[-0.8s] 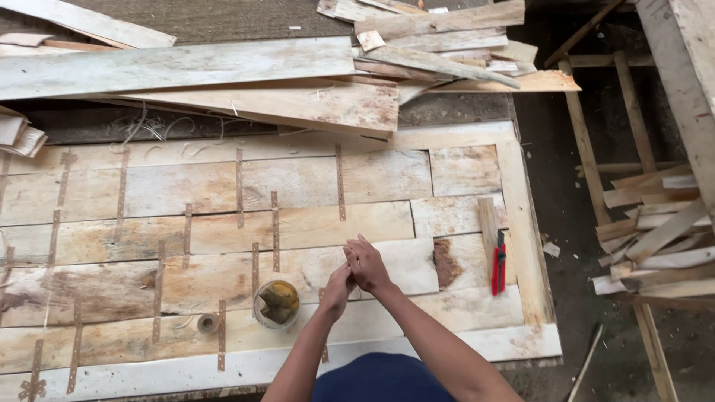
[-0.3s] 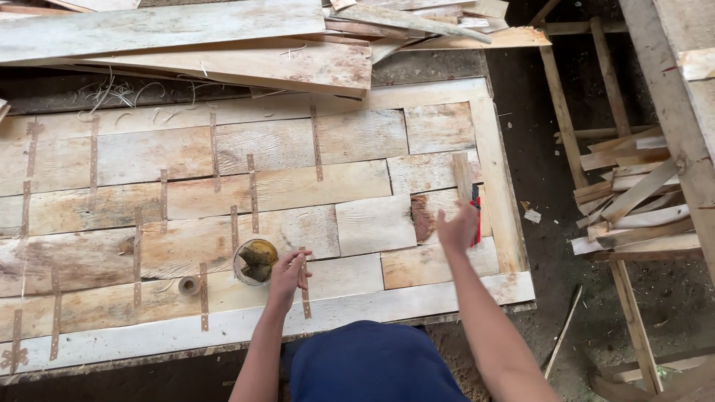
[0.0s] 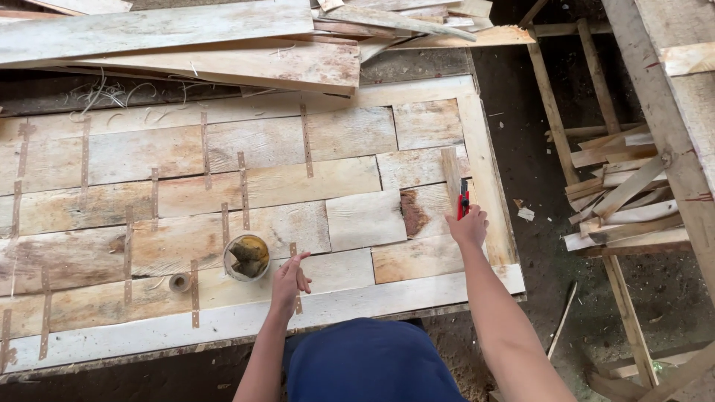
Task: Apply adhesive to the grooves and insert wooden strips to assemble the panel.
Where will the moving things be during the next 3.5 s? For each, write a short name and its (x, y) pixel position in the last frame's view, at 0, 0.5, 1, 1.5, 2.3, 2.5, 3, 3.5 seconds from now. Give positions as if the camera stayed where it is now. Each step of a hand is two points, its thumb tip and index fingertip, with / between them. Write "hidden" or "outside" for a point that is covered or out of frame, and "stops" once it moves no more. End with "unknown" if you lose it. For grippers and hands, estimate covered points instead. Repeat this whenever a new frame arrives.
red utility knife: (464, 204) (463, 209) (487, 219) (495, 222) (490, 227) stops
short wooden strip: (451, 182) (455, 184) (486, 192) (493, 197) (499, 204) stops
left hand: (297, 259)/(311, 254) (307, 261)/(321, 257) (319, 261)/(332, 256) (331, 264)/(339, 260) (267, 302)/(274, 285) (222, 300)/(225, 287) (196, 287)/(178, 275) (207, 269)/(189, 265)
right hand: (446, 217)/(470, 208) (451, 221)/(471, 213) (472, 229)/(487, 227) (485, 235)/(501, 230) (458, 219)/(461, 222) (426, 226)/(424, 228) (385, 257)/(389, 264) (386, 283)/(387, 282)

